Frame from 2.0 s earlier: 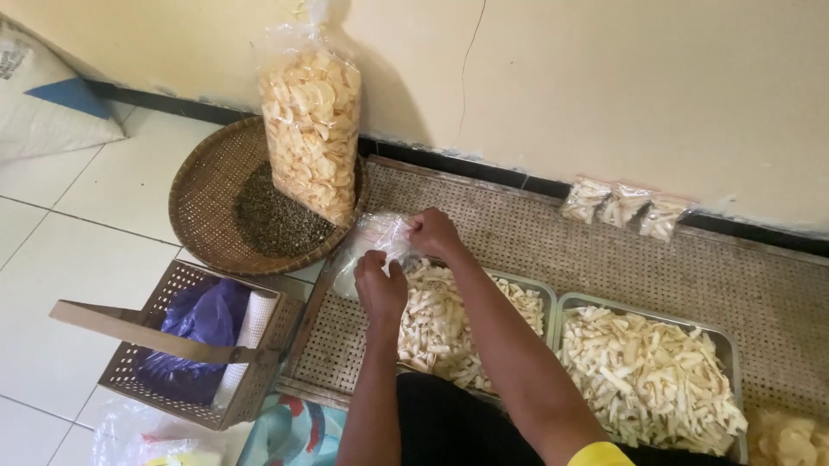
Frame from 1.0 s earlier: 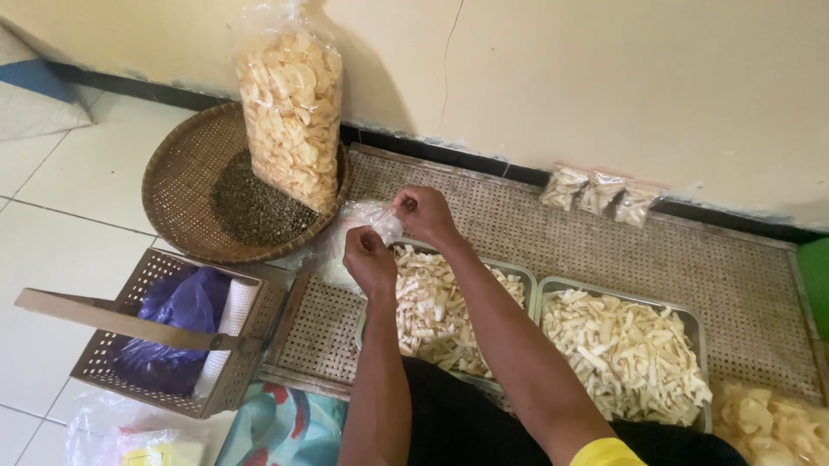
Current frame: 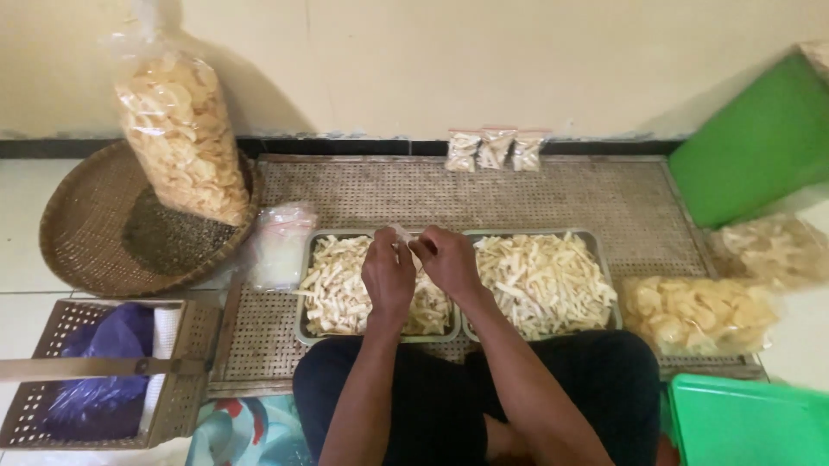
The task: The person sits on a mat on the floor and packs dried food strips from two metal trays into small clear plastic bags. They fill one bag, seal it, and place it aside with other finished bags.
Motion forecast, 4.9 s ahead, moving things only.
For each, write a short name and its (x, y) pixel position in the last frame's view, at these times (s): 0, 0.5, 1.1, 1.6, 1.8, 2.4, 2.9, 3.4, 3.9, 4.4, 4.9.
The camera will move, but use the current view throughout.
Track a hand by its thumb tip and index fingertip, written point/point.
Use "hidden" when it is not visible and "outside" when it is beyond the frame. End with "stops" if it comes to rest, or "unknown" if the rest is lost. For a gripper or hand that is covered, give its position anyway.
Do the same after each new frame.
small clear zip bag: (404, 242) (478, 258) (469, 262) (469, 267) (474, 269) (478, 272) (479, 280) (490, 274) (483, 278) (473, 261) (479, 265)
left hand: (399, 245)/(394, 237) (458, 266)/(462, 257) (457, 258)/(456, 256) (456, 261)/(460, 252) (460, 263)/(463, 255) (467, 264)/(471, 255) (473, 265)/(476, 258) (480, 269)/(483, 263) (472, 269)/(473, 264) (458, 253)/(459, 255) (465, 257)/(468, 253)
right hand: (411, 243)/(421, 248) (491, 259)/(495, 258) (528, 273)/(535, 266) (518, 303)/(518, 300) (525, 299)/(524, 301) (563, 268)/(560, 265) (496, 284)/(492, 285) (491, 290)/(501, 268) (496, 276)/(495, 275) (524, 290)/(529, 279) (527, 305)/(520, 292)

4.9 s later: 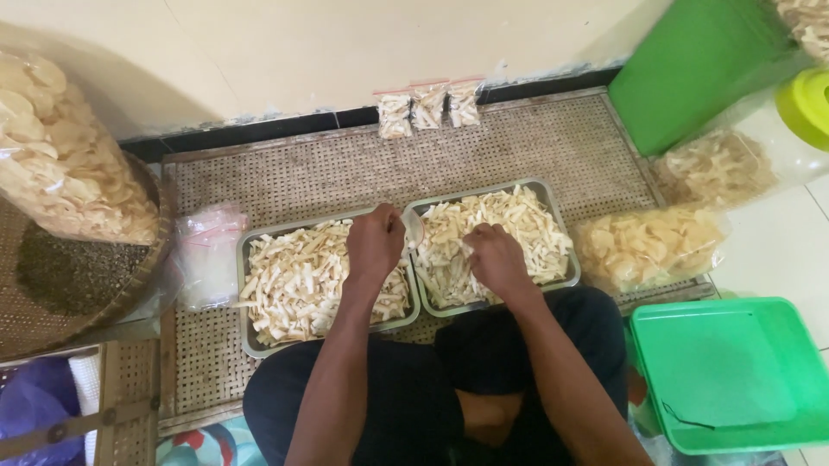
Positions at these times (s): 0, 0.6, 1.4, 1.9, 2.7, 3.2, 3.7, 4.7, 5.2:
left hand: (396, 222)/(400, 218) (404, 224)/(406, 218) (411, 226)/(412, 223) (423, 229)/(423, 224) (409, 226)/(413, 223) (402, 223)/(406, 217) (404, 224)/(408, 219) (414, 229)/(419, 223) (410, 228)/(413, 223)
right hand: (475, 260)/(466, 247) (491, 227)/(495, 222) (434, 239)/(434, 234) (432, 231)/(430, 224) (433, 222)/(439, 216) (440, 264)/(437, 234) (468, 246)/(467, 247) (433, 242)/(431, 241) (441, 219)/(439, 211)

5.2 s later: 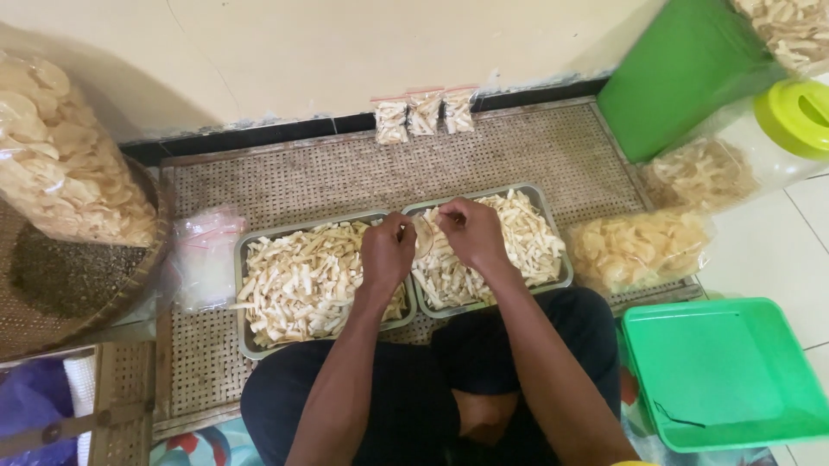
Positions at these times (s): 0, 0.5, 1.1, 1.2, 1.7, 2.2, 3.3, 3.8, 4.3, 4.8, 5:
small clear zip bag: (422, 236) (420, 236) (420, 236) (420, 236) (427, 241) (426, 239) (433, 209) (417, 223) (414, 228) (417, 230) (422, 230)
pinch of dried food strips: hidden hidden hidden (455, 258) (449, 222) hidden hidden hidden hidden hidden hidden
left hand: (409, 229)/(411, 225) (404, 227)/(409, 223) (405, 229)/(409, 224) (406, 229)/(410, 225) (412, 229)/(414, 223) (408, 227)/(413, 227) (419, 229)/(415, 230) (388, 223)/(395, 225) (387, 226)/(397, 228) (393, 230)/(397, 235) (396, 228)/(398, 237)
right hand: (439, 220)/(437, 213) (430, 288)/(429, 283) (443, 279)/(446, 273) (450, 270)/(451, 265) (438, 234)/(441, 235) (435, 246)/(433, 231) (473, 205)/(467, 209) (469, 211)/(476, 203) (483, 253)/(489, 249) (499, 239)/(503, 231) (499, 220)/(503, 212)

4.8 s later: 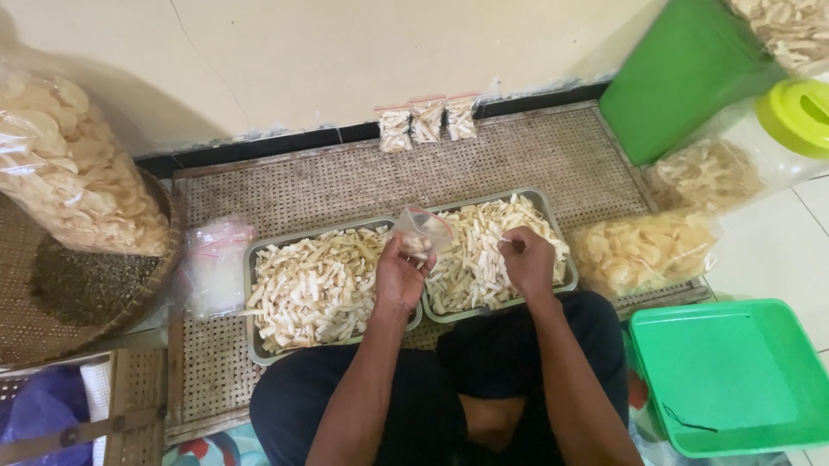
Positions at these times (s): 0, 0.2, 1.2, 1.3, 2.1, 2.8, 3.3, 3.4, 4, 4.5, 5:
small clear zip bag: (421, 234) (426, 234) (427, 229) (425, 229) (425, 225) (413, 225) (406, 228) (407, 228) (416, 237) (392, 234) (390, 229)
left hand: (397, 234)/(401, 240) (400, 233)/(402, 242) (406, 229)/(407, 230) (408, 230)/(407, 230) (409, 234)/(410, 230) (397, 224)/(399, 228) (384, 225)/(389, 231) (386, 225)/(390, 230) (379, 222)/(406, 232) (367, 209)/(387, 219) (360, 212)/(376, 221)
right hand: (502, 243)/(506, 235) (501, 223)/(505, 216) (448, 219)/(445, 221) (442, 216)/(439, 218) (425, 199)/(425, 201) (435, 227)/(445, 233) (428, 214)/(432, 226) (421, 217)/(427, 207) (420, 223)/(417, 229) (456, 217)/(459, 208) (468, 265)/(490, 238)

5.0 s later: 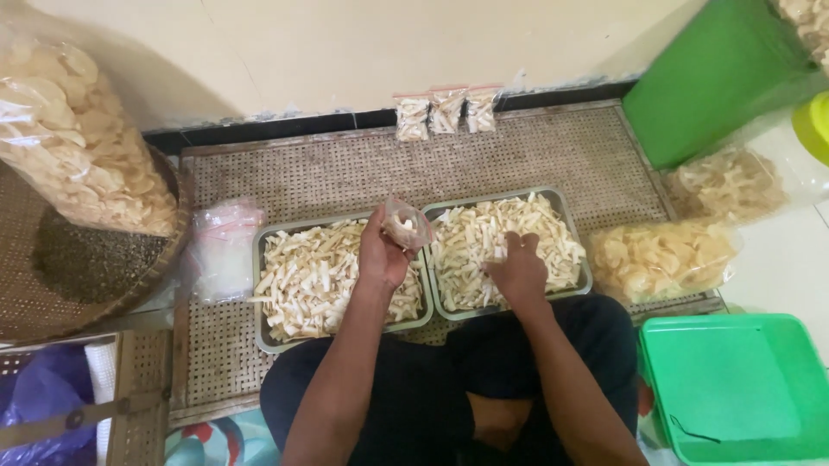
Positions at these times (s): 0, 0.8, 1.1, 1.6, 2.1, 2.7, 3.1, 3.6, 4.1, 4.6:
small clear zip bag: (407, 225) (429, 240) (433, 239) (434, 239) (432, 240) (437, 221) (438, 217) (444, 228) (451, 218) (449, 238)
pinch of dried food strips: hidden (517, 237) (507, 211) (476, 206) hidden hidden hidden hidden hidden hidden
left hand: (378, 206)/(393, 216) (403, 215)/(415, 226) (406, 217)/(416, 227) (411, 218)/(416, 225) (410, 216)/(423, 224) (409, 214)/(419, 222) (419, 222)/(422, 221) (427, 230)/(425, 226) (472, 250)/(412, 202) (470, 255)/(445, 222)
right hand: (484, 266)/(508, 239) (511, 240)/(516, 236) (494, 219)/(494, 210) (464, 213)/(463, 202) (446, 225)/(445, 214) (454, 232)/(457, 229) (450, 229)/(453, 224) (469, 234)/(473, 241) (462, 226)/(470, 232) (438, 259)/(438, 232)

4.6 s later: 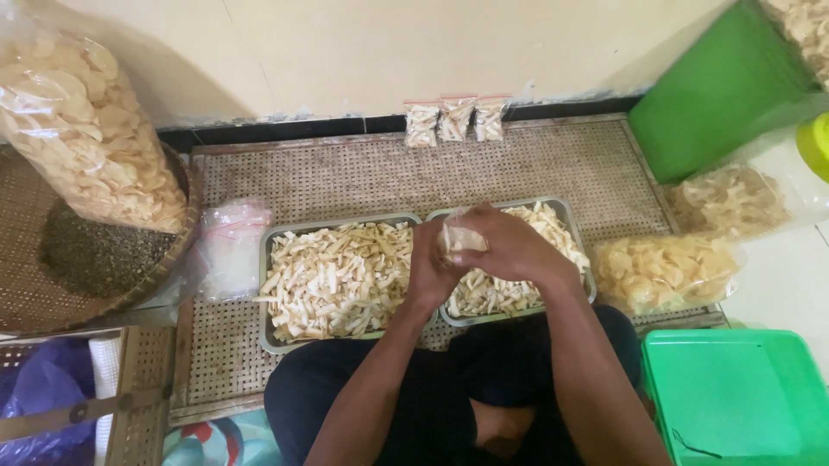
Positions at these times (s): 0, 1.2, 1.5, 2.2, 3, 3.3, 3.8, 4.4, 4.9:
small clear zip bag: (460, 238) (441, 229) (441, 232) (453, 238) (461, 237) (460, 242) (464, 248) (458, 242) (455, 232)
left hand: (479, 257)/(455, 222) (460, 250)/(426, 215) (457, 247)/(426, 217) (467, 248)/(434, 218) (474, 251)/(451, 230) (470, 256)/(450, 228) (477, 268)/(462, 229) (483, 258)/(455, 223) (481, 255)/(436, 213)
right hand: (450, 258)/(449, 232) (498, 220)/(500, 218) (491, 273)/(500, 249) (513, 240)/(520, 233) (491, 238)/(488, 235) (485, 243)/(484, 243) (490, 251)/(490, 258) (473, 251)/(476, 254) (479, 232)/(471, 240)

